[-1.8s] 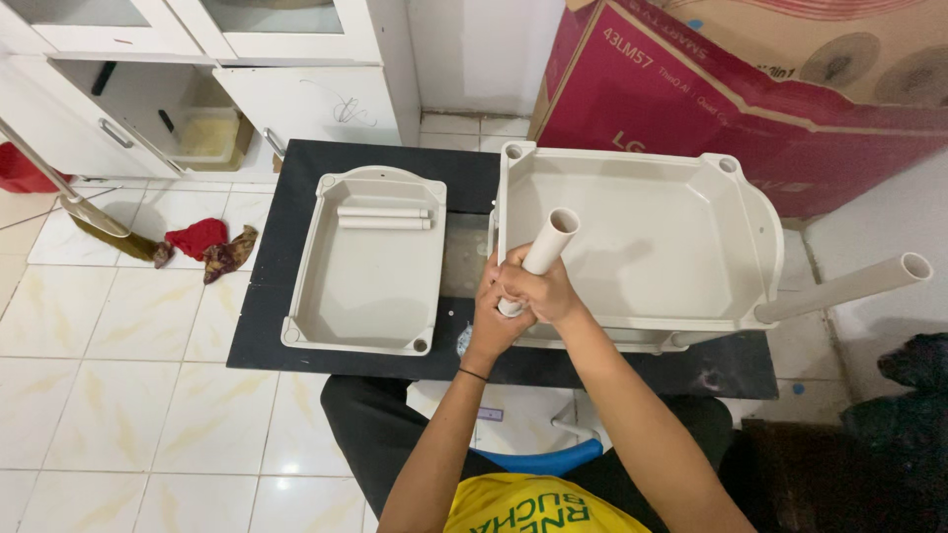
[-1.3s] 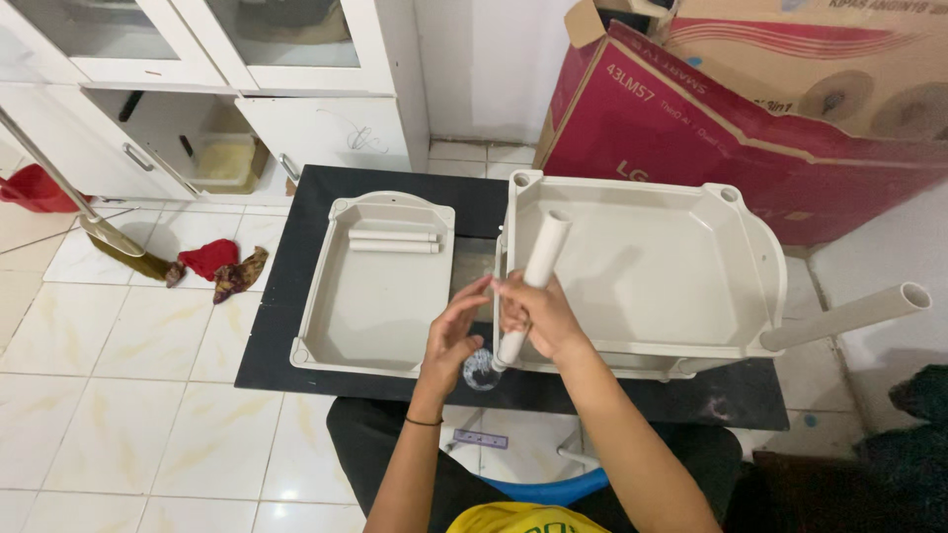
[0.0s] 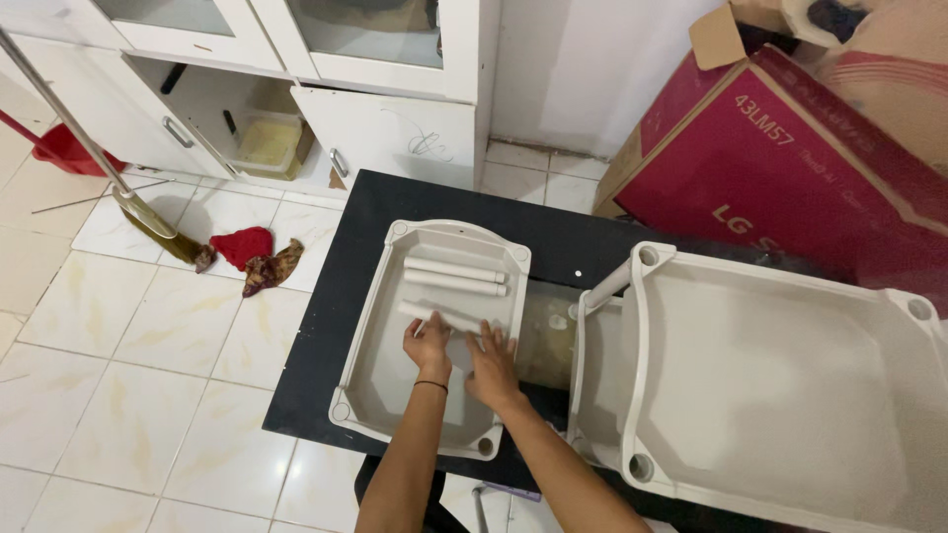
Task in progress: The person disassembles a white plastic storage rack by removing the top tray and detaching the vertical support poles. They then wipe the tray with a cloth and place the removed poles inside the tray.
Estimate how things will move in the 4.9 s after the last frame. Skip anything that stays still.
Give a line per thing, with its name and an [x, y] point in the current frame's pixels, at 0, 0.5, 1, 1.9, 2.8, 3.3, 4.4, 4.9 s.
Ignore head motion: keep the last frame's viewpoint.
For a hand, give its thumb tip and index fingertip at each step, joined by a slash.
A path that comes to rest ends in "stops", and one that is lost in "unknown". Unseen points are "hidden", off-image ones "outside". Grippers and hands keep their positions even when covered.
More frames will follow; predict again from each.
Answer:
white plastic pole: [449, 318] [461, 297] stops
white plastic pole: outside outside outside outside outside outside [853, 529] [736, 498]
white plastic tiered rack: [785, 388] [785, 388] [785, 388] [785, 388] [768, 378] [756, 367] [763, 361] [786, 377]
left hand: [435, 314]/[421, 316] [447, 324]/[430, 317] [482, 328]/[471, 309] [739, 518]/[743, 464] [682, 440]/[668, 420] [636, 387]/[638, 364] [741, 479]/[654, 408] [667, 435]/[625, 358]
right hand: [474, 380]/[468, 332] [480, 370]/[473, 325] [509, 382]/[503, 313] [716, 448]/[732, 397] [764, 498]/[771, 495] [706, 469]/[715, 465] [843, 455]/[859, 485] [779, 498]/[792, 529]

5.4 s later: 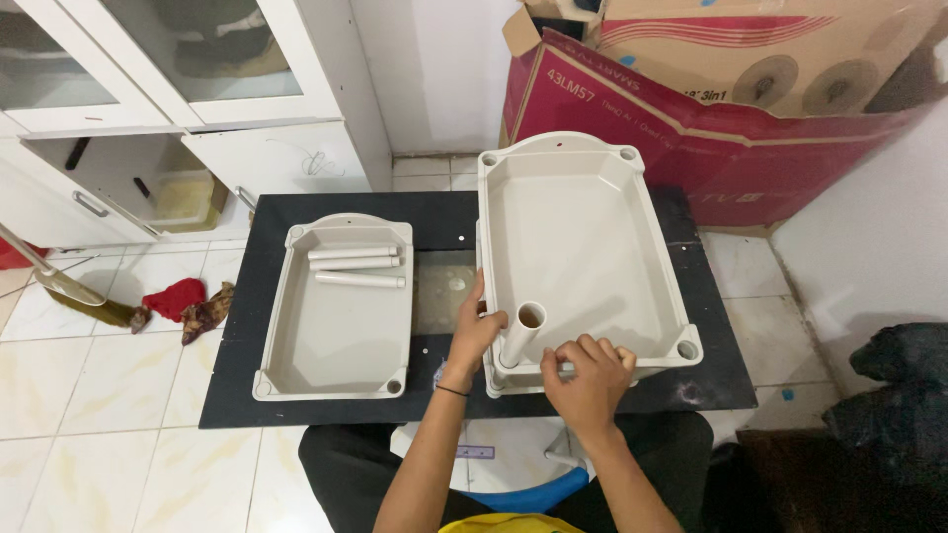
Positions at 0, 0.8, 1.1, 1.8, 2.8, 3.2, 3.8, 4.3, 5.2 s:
white plastic pole: [521, 335] [514, 335] [510, 332] [517, 336] [507, 331] [537, 321] [487, 349] [394, 353] [350, 338]
left hand: [502, 320]/[488, 267] [529, 351]/[522, 327] [526, 346]/[515, 319] [524, 345]/[519, 325] [528, 342]/[521, 323] [530, 352]/[520, 339] [472, 357]/[475, 322] [370, 346]/[343, 328] [344, 338]/[324, 348]
right hand: [550, 350]/[559, 369] [488, 364]/[491, 331] [479, 331]/[493, 343] [491, 322]/[491, 334] [478, 318]/[487, 339] [500, 306]/[518, 333] [465, 368]/[473, 358] [432, 382]/[426, 346] [383, 345]/[374, 333]

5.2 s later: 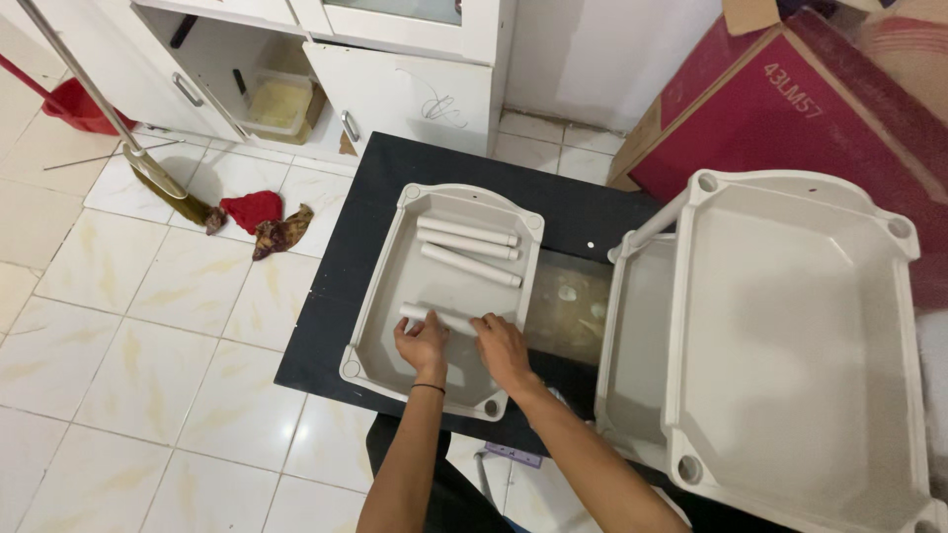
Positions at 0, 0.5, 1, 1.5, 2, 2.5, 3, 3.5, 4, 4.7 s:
white plastic tiered rack: [797, 341] [797, 341] [797, 341] [797, 341] [797, 341] [792, 337] [787, 346] [795, 374] [798, 349] [788, 356]
left hand: [434, 311]/[407, 313] [439, 315]/[419, 311] [468, 318]/[464, 311] [594, 394]/[590, 370] [744, 511]/[730, 451] [677, 438]/[667, 408] [637, 380]/[645, 350] [699, 506]/[654, 426] [700, 481]/[653, 364] [638, 431]/[613, 343]
right hand: [480, 337]/[474, 320] [485, 330]/[474, 302] [506, 361]/[507, 331] [592, 448]/[600, 381] [792, 476]/[799, 454] [734, 484]/[724, 464] [702, 462]/[699, 430] outside/[733, 477] [684, 462]/[693, 451] [669, 462]/[677, 433]

